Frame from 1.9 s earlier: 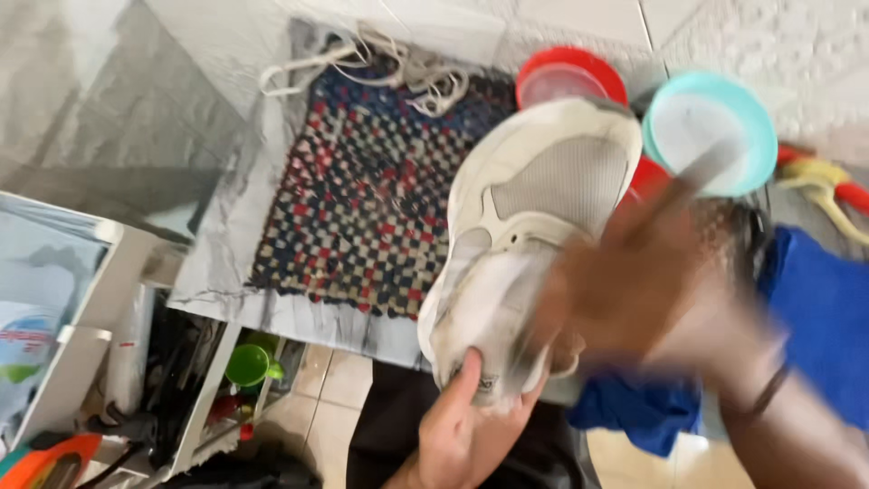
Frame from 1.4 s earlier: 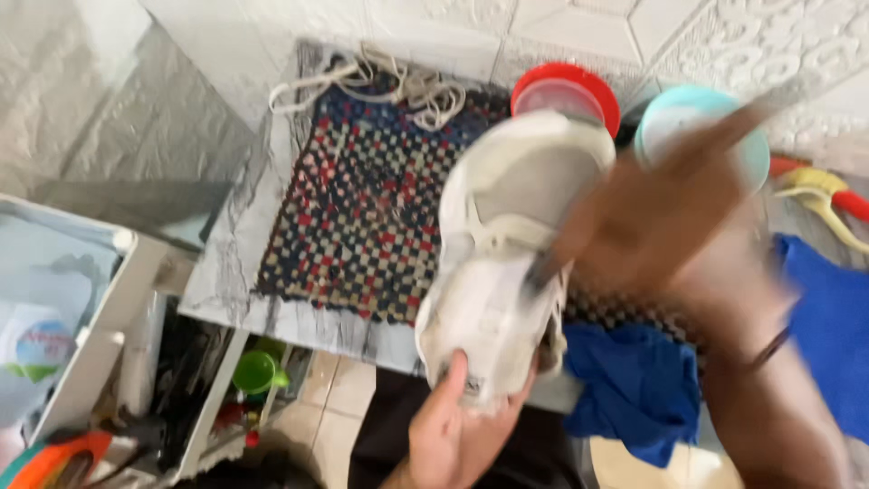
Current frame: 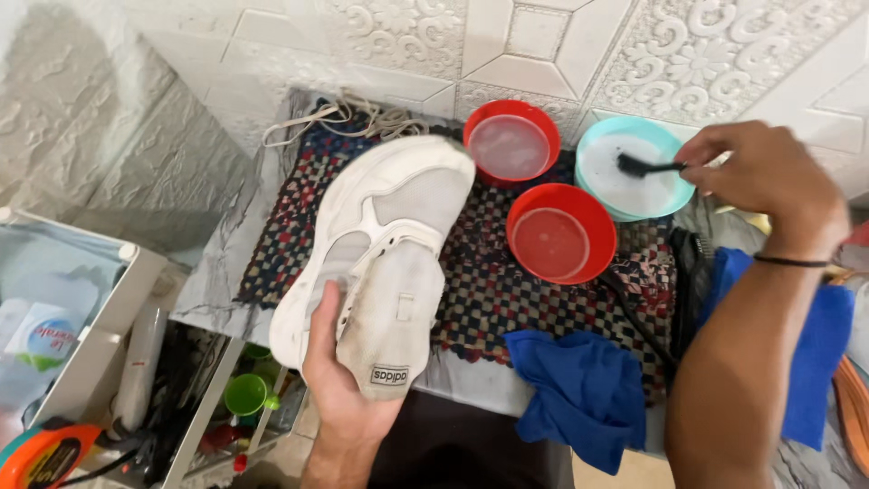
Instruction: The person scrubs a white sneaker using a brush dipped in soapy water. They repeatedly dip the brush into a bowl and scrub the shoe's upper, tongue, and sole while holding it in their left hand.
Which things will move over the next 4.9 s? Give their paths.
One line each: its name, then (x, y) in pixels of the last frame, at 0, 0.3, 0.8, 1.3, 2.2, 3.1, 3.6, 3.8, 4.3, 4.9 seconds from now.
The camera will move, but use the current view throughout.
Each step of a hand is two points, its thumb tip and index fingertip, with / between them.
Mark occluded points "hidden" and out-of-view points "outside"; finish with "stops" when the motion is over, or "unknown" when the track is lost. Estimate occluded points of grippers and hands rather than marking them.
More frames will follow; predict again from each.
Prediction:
white Adidas sneaker: (379, 258) (388, 258) (389, 262) (386, 275) (407, 293) (403, 308) (380, 310) (379, 308) (405, 314) (359, 313)
small black scrubbing brush: (679, 167) (653, 171) (688, 140) (539, 138) (585, 234) (441, 307) (499, 286) (515, 302) (489, 313) (479, 295)
left hand: (331, 294)/(360, 257) (333, 289)/(376, 262) (333, 299)/(377, 267) (361, 322)/(412, 293) (406, 366)/(413, 332) (429, 387)/(416, 332) (385, 328)/(417, 297) (382, 333)/(421, 308) (424, 388)/(414, 336) (412, 388)/(408, 318)
right hand: (688, 182)/(678, 174) (662, 179)/(655, 173) (695, 150)/(692, 134) (536, 157)/(528, 142) (585, 256)/(581, 242) (403, 297)/(434, 337) (467, 321)/(500, 289) (480, 312)/(532, 278) (481, 277)/(500, 311) (469, 264)/(488, 308)

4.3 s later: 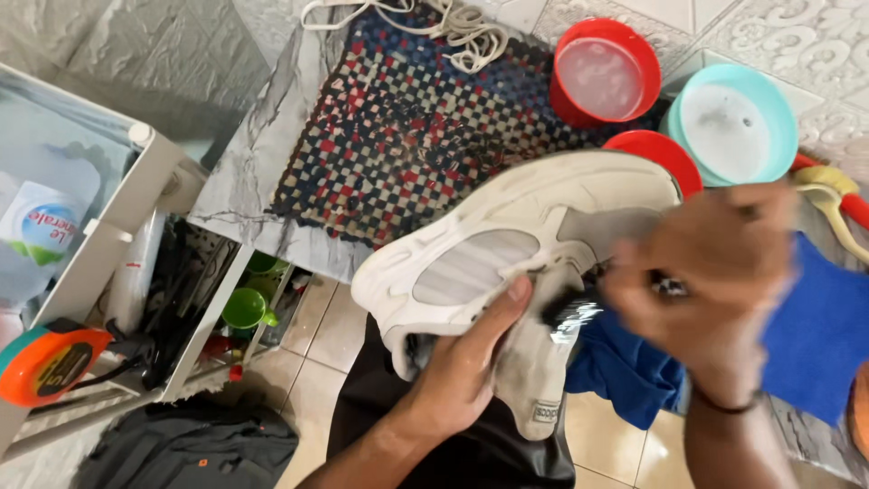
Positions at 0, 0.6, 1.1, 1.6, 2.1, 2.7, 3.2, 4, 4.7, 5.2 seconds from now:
white Adidas sneaker: (509, 265) (461, 257) (465, 263) (472, 257) (470, 251) (473, 248) (477, 251) (477, 251) (476, 241) (490, 241)
small black scrubbing brush: (645, 283) (608, 256) (605, 258) (619, 251) (570, 285) (615, 248) (599, 265) (603, 256) (605, 239) (813, 146)
left hand: (517, 347)/(528, 292) (530, 351)/(510, 269) (507, 330)/(502, 292) (521, 338)/(526, 283) (519, 328)/(526, 276) (521, 323)/(531, 269) (525, 325)/(530, 271) (525, 323)/(530, 266) (520, 322)/(524, 266) (520, 297)/(521, 246)
right hand: (642, 239)/(660, 282) (600, 218)/(618, 272) (595, 227)/(612, 276) (598, 233)/(614, 282) (571, 260)/(609, 255) (593, 221)/(603, 263) (580, 255)/(608, 281) (580, 248)/(599, 283) (566, 268)/(590, 283) (821, 173)/(790, 145)

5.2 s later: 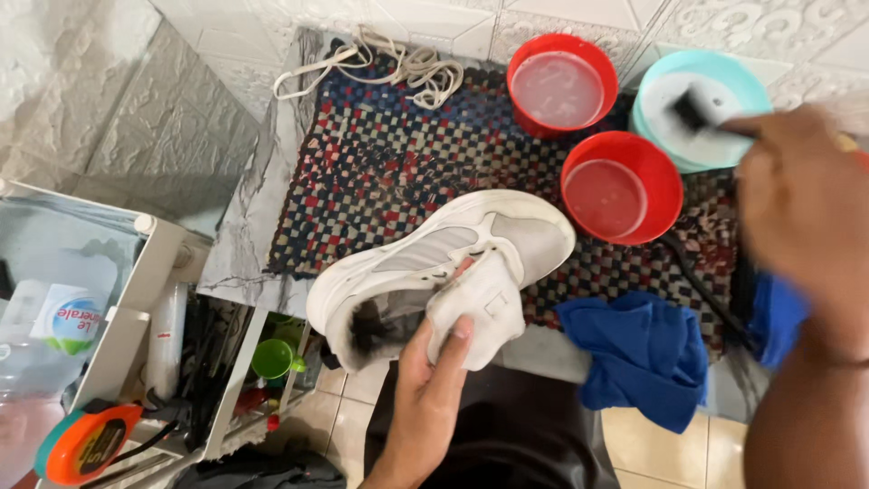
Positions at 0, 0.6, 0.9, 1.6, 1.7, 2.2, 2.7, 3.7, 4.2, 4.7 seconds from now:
white Adidas sneaker: (437, 278) (446, 267) (445, 266) (442, 271) stops
small black scrubbing brush: (747, 128) (725, 119) (780, 105) (619, 81) (629, 72) (667, 160) (664, 182) (553, 294) (574, 262) (581, 242)
left hand: (468, 328)/(473, 276) (451, 315)/(443, 283) (454, 309)/(446, 283) (457, 314)/(459, 264) (455, 312)/(456, 265) (449, 313)/(451, 278) (441, 310)/(450, 277) (470, 329)/(487, 289) (473, 331)/(488, 290) (476, 332)/(487, 297)
right hand: (759, 153)/(727, 129) (736, 131)/(723, 119) (787, 118)/(788, 106) (614, 100)/(613, 88) (624, 99)/(623, 85) (673, 180)/(670, 163) (686, 198)/(680, 177) (547, 253)/(563, 289) (550, 259)/(551, 288) (568, 227)/(585, 266)

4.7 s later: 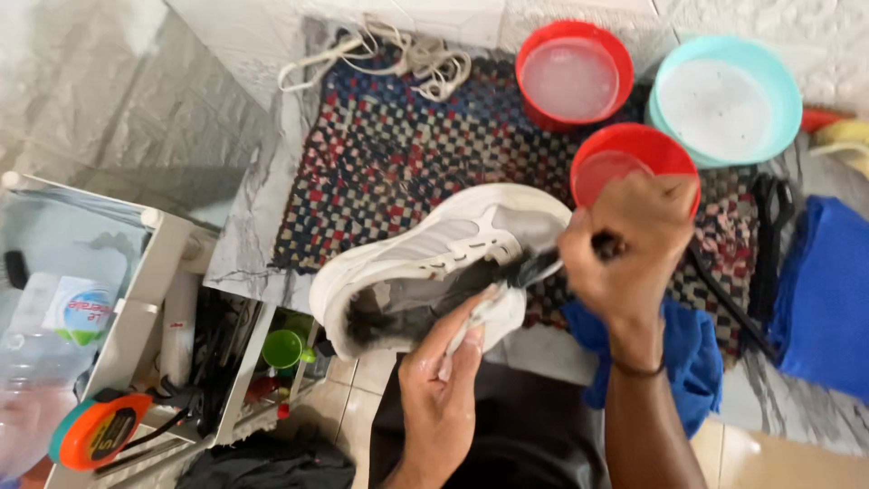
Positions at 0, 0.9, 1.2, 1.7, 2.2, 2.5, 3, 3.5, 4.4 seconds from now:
small black scrubbing brush: (591, 247) (590, 270) (564, 312) (549, 309) (594, 257) (563, 279) (535, 306) (559, 272) (542, 247)
left hand: (477, 338)/(491, 301) (479, 341)/(494, 295) (476, 339)/(497, 294) (476, 342)/(498, 297) (477, 335)/(490, 298) (472, 342)/(487, 301) (468, 342)/(486, 298) (469, 347)/(486, 295) (422, 321)/(445, 313)
right hand: (577, 232)/(594, 273) (601, 270)/(622, 272) (619, 250)/(688, 225) (549, 269)/(573, 312) (573, 275)/(607, 249) (561, 244)/(572, 270) (548, 281)/(559, 299) (552, 272)/(562, 299) (510, 267)/(504, 292)

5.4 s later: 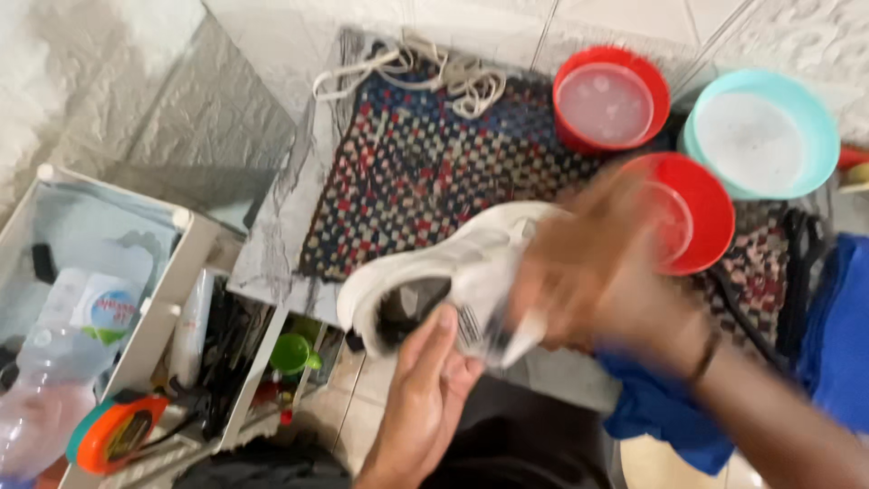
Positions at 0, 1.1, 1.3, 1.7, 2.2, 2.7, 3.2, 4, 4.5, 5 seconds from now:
white Adidas sneaker: (459, 283) (463, 284) (471, 276) (484, 276) (524, 277) (509, 273) (495, 292) (484, 272) (496, 283) (494, 281)
small black scrubbing brush: (557, 265) (566, 240) (597, 206) (788, 82) (809, 140) (818, 135) (830, 112) (612, 200) (578, 251) (612, 234)
left hand: (450, 324)/(466, 332) (462, 332)/(477, 307) (456, 326)/(479, 305) (468, 322)/(461, 298) (591, 320)/(537, 253) (508, 286)/(495, 275) (515, 300)/(495, 238) (474, 274)/(519, 244) (480, 270)/(529, 242) (484, 278)/(510, 268)
right hand: (526, 282)/(547, 265) (525, 243)/(542, 269) (568, 181)/(581, 222) (802, 78)/(765, 120) (815, 144)/(801, 150) (854, 146)/(840, 132) (850, 139)/(839, 117) (590, 182)/(618, 234) (558, 271)/(635, 184) (572, 220)/(604, 268)

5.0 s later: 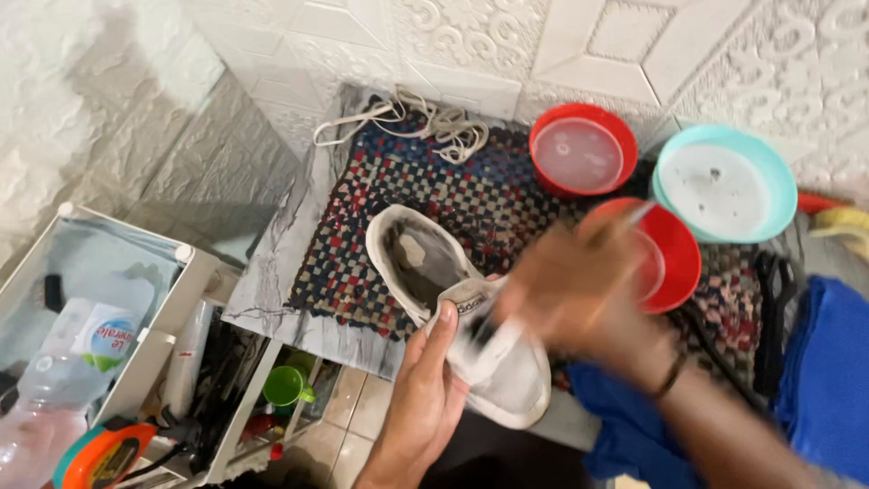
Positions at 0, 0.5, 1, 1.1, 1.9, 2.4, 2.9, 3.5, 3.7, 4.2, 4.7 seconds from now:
white Adidas sneaker: (462, 315) (457, 319) (477, 327) (482, 329) (504, 361) (468, 345) (458, 330) (456, 332) (463, 329) (476, 339) (473, 348)
small black scrubbing brush: (554, 276) (736, 133) (755, 190) (750, 193) (766, 182) (791, 145) (601, 265) (571, 265) (595, 261) (569, 294) (516, 303)
left hand: (449, 312)/(478, 303) (436, 310)/(477, 287) (477, 330)/(491, 297) (496, 334)/(498, 300) (492, 320)/(508, 292) (459, 308)/(478, 279) (463, 303)/(495, 285) (470, 304)/(476, 328) (467, 304)/(492, 294) (463, 313)/(489, 283) (448, 318)/(500, 273)
right hand: (519, 262)/(548, 306) (763, 136)/(736, 146) (763, 206)/(747, 203) (762, 211)/(749, 205) (777, 190)/(777, 186) (797, 160)/(798, 151) (586, 240)/(606, 277) (541, 249)/(558, 287) (547, 261)/(553, 293) (546, 277)/(551, 316) (527, 271)/(549, 246)

